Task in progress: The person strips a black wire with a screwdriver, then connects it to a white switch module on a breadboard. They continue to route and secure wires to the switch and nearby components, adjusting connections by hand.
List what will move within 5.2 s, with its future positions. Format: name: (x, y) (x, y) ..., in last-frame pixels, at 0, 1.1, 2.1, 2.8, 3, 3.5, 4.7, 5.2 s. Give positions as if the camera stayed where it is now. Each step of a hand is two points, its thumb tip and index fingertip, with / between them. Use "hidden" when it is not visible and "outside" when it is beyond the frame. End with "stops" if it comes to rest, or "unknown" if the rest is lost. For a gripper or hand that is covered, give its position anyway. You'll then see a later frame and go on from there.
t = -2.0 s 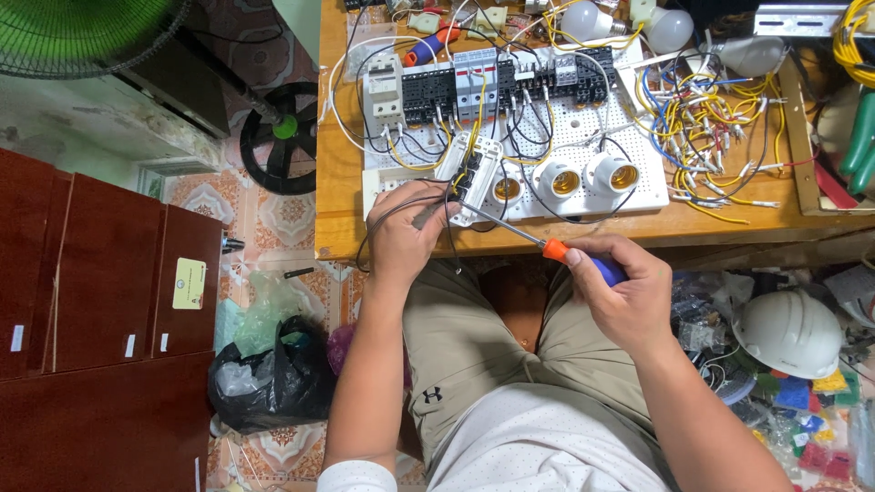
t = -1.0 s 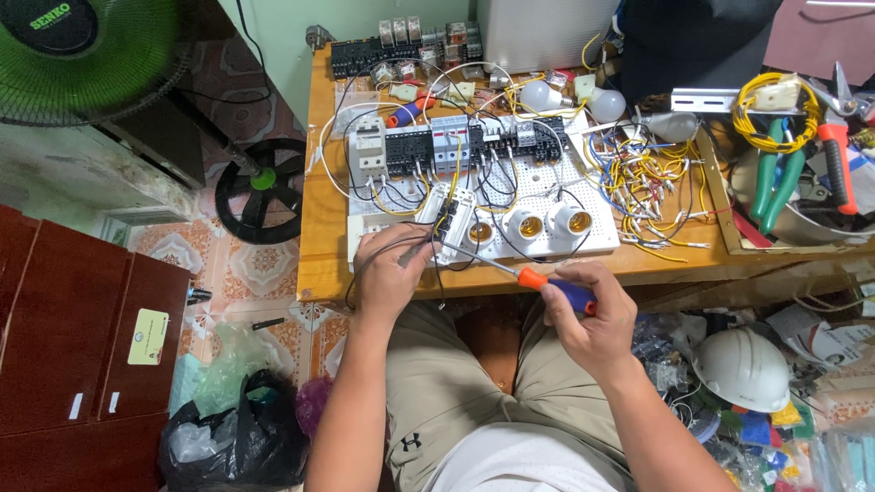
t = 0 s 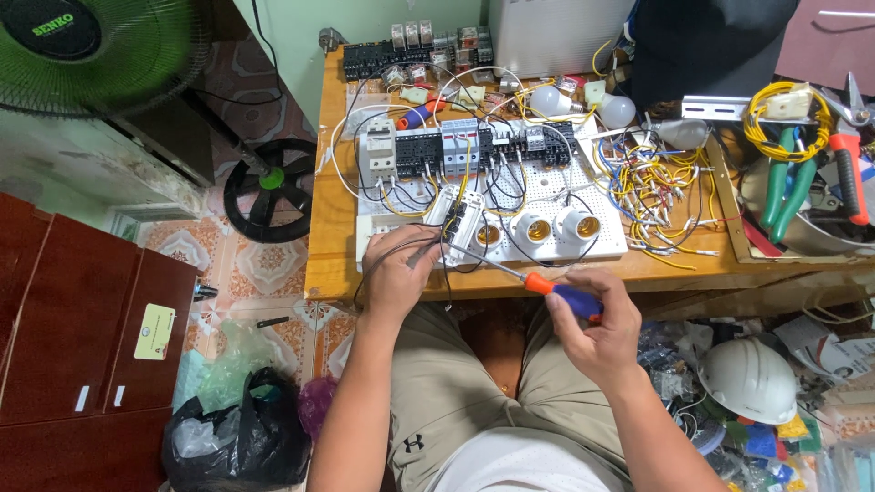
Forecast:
orange and blue screwdriver: (533, 282) (531, 284) (531, 285) (534, 280) (533, 281) (534, 279) (623, 272) (678, 225)
right hand: (550, 294)/(570, 276) (565, 289)/(574, 278) (552, 295)/(558, 289) (546, 301)/(559, 265) (544, 300)/(548, 279) (555, 284)/(551, 279) (638, 287)/(642, 267) (682, 256)/(687, 235)

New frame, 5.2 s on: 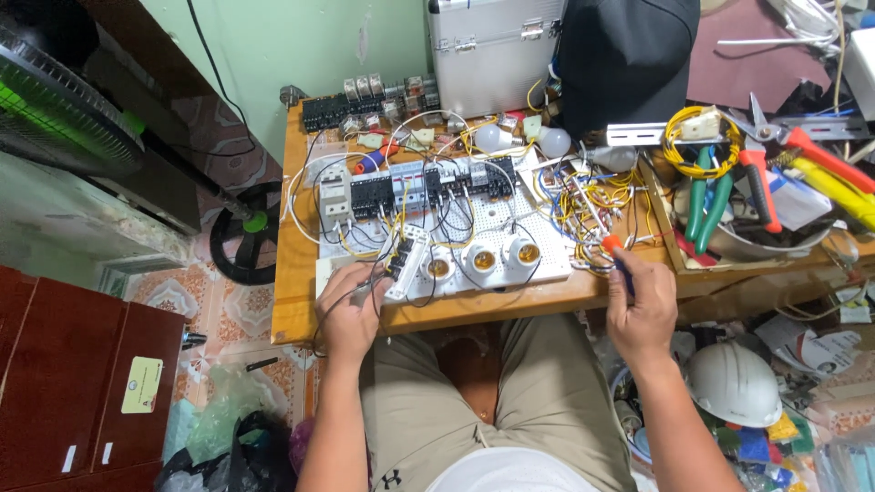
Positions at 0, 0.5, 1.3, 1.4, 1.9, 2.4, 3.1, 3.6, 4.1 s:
orange and blue screwdriver: (610, 242) (592, 229) stops
white switch module: (402, 261) (404, 256) (381, 262) (363, 268) (299, 280) (299, 244) (275, 227) (270, 222) (278, 224)
black wire: (328, 307) (341, 310) (293, 270) (287, 265) (257, 240) (257, 299) (238, 305) (231, 312) (240, 318)
black wire: (377, 312) hidden hidden hidden hidden (333, 315) stops
yellow wire: (402, 219) (402, 219) (402, 219) (402, 219) (402, 219) (338, 293) (292, 263) (296, 262) (304, 264)
left hand: (390, 278)/(383, 270) (390, 277)/(374, 268) (348, 268)/(338, 250) (325, 258)/(321, 245) (269, 243)/(280, 239) (272, 227)/(277, 220) (237, 229)/(244, 217) (230, 220)/(241, 209) (236, 226)/(248, 216)
right hand: (616, 270)/(618, 251) (592, 259)/(614, 244) (614, 267)/(623, 253) (613, 268)/(625, 256) (503, 298)/(503, 287) (377, 311)/(378, 296) (329, 276)/(332, 271) (341, 273)/(339, 269) (351, 265)/(352, 270)

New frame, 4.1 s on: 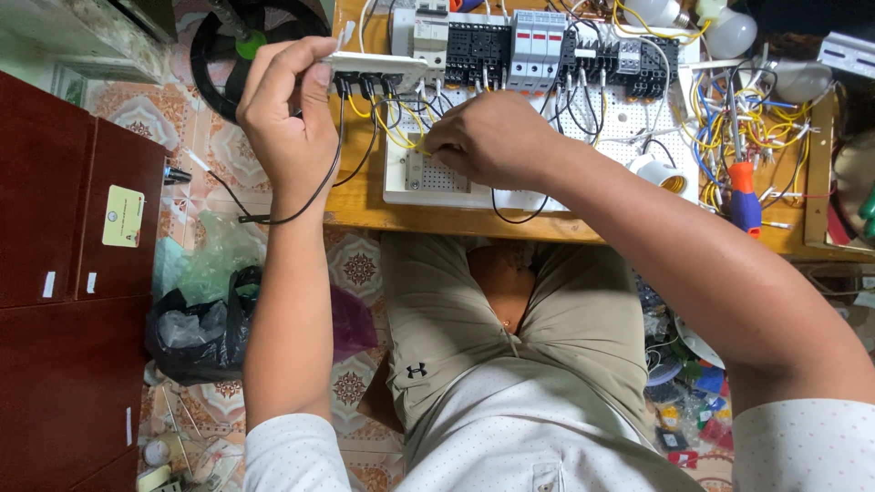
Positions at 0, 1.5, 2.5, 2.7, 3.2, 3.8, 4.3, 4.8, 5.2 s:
white switch module: (376, 70) (446, 130) (468, 150) (465, 149) (458, 149) (438, 131) (401, 132) stops
black wire: (309, 201) (380, 268) (389, 260) (384, 262) (372, 263) (384, 272) (433, 215) (421, 213) (437, 199)
yellow wire: (402, 141) (468, 176) (479, 200) (484, 201) (436, 161) stops
left hand: (315, 58)/(331, 44) (386, 146)/(388, 128) (396, 158)/(407, 160) (395, 160)/(405, 158) (396, 147)/(404, 131) (429, 234)/(411, 212) (424, 201)/(437, 214) (408, 209)/(387, 212) (434, 198)/(436, 193)
right hand: (437, 149)/(433, 154) (525, 139)/(548, 141) (490, 91)/(495, 65) (498, 108)/(508, 86) (505, 194)/(519, 131) (473, 125)/(477, 115) (474, 244)/(484, 212) (455, 192)/(451, 190) (457, 178)/(454, 175)

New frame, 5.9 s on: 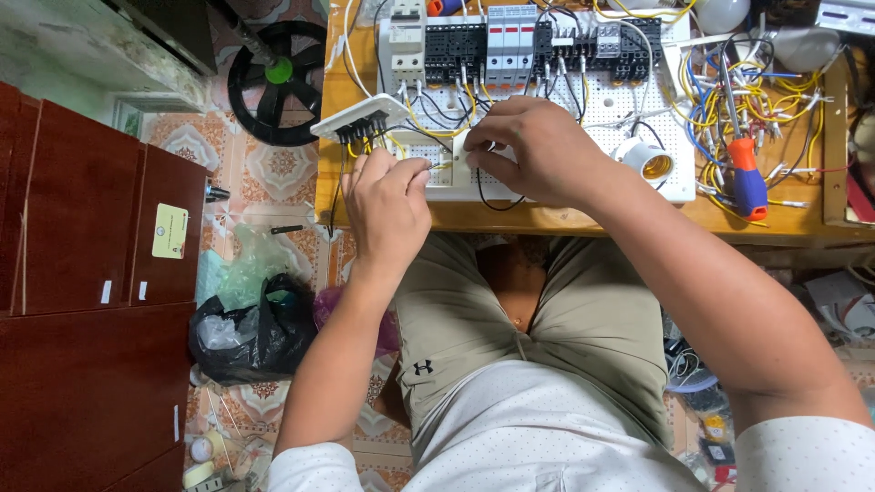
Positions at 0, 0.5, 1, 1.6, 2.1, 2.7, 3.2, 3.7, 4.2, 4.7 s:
black wire: (440, 165) (443, 167) (451, 169) (478, 160) (427, 170) (427, 170) hidden hidden hidden hidden
black wire: (335, 202) (335, 202) (335, 202) (335, 202) (351, 214) (414, 230) (398, 192) (411, 178) (409, 179) (418, 175)
left hand: (422, 172)/(424, 169) (421, 168)/(428, 171) (439, 171)/(444, 172) (360, 207)/(337, 191) (369, 215)/(369, 213) (373, 200)/(328, 190) (411, 189)/(414, 181) (413, 183)/(415, 175) (410, 179)/(412, 179) (426, 169)/(424, 171)
right hand: (476, 156)/(473, 150) (476, 163)/(482, 157) (488, 164)/(481, 162) (516, 150)/(519, 139) (472, 192)/(464, 162) (471, 206)/(466, 207) (480, 175)/(483, 159) (481, 153)/(492, 143) (494, 153)/(497, 149) (492, 155)/(496, 150)

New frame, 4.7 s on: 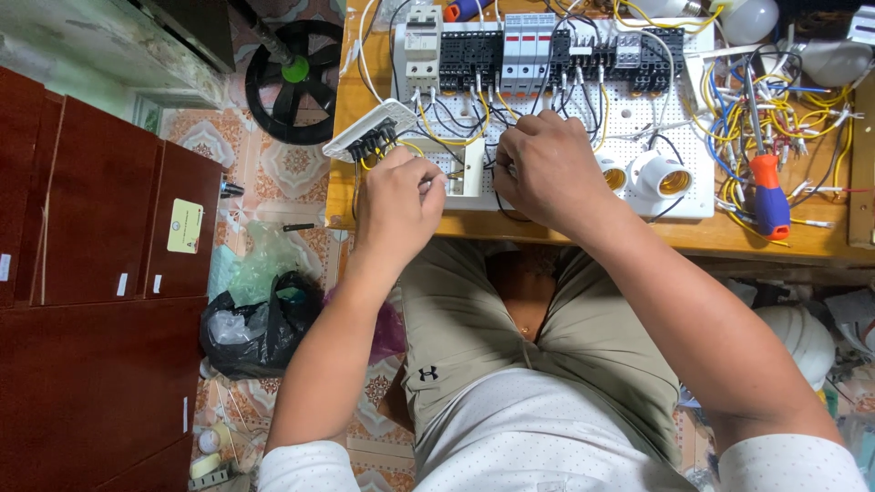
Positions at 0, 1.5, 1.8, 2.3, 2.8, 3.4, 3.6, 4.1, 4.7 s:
white switch module: (369, 133) (370, 139) (368, 137) (424, 128) (421, 136) (414, 145) (410, 139) (405, 140) (406, 151)
black wire: (429, 186) (431, 197) (423, 205) (485, 165) (501, 162) (460, 173) (461, 170) (454, 182) (490, 165)
left hand: (438, 179)/(436, 181) (395, 200)/(341, 130) (357, 169)/(344, 136) (386, 133)/(404, 125) (378, 143)/(400, 139) (377, 153)/(395, 149) (375, 153)/(388, 147) (370, 155)/(384, 146) (368, 162)/(383, 164)
right hand: (505, 166)/(509, 161) (500, 166)/(507, 158) (503, 160)/(507, 149) (544, 140)/(545, 130) (598, 117)/(593, 83) (461, 167)/(464, 161) (470, 147)/(466, 131) (456, 175)/(455, 169) (491, 161)/(489, 143)

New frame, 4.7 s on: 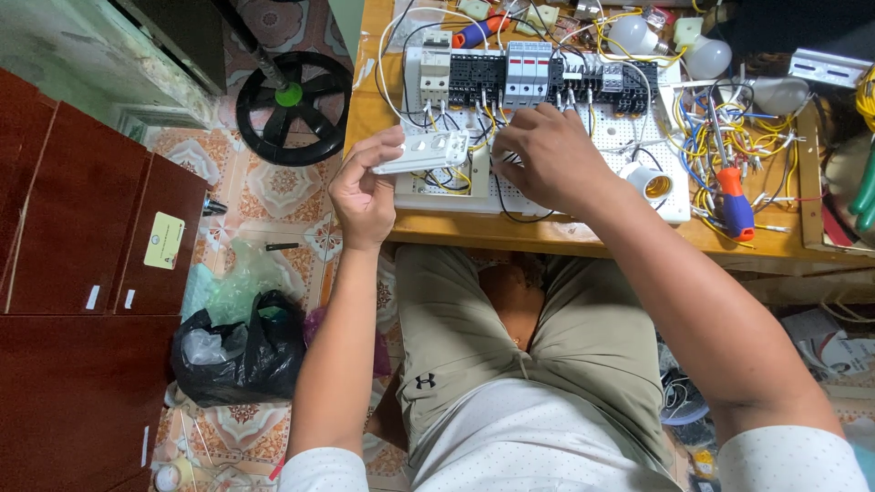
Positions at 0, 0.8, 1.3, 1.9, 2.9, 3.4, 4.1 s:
white switch module: (421, 152) (427, 149) (428, 148) (424, 143) (422, 143) (423, 148) (439, 159)
black wire: (496, 169) (465, 180) (454, 180) (497, 164) (502, 167) (531, 157) (537, 152)
left hand: (393, 154)/(407, 158) (401, 158)/(404, 150) (405, 160)/(407, 150) (395, 155)/(400, 145) (383, 161)/(398, 144) (381, 165)/(398, 147) (409, 168)/(415, 172)
right hand: (499, 164)/(496, 148) (465, 188)/(476, 173) (451, 172)/(474, 174) (497, 162)/(506, 165) (526, 155)/(534, 170) (590, 112)/(591, 130) (626, 101)/(610, 116)

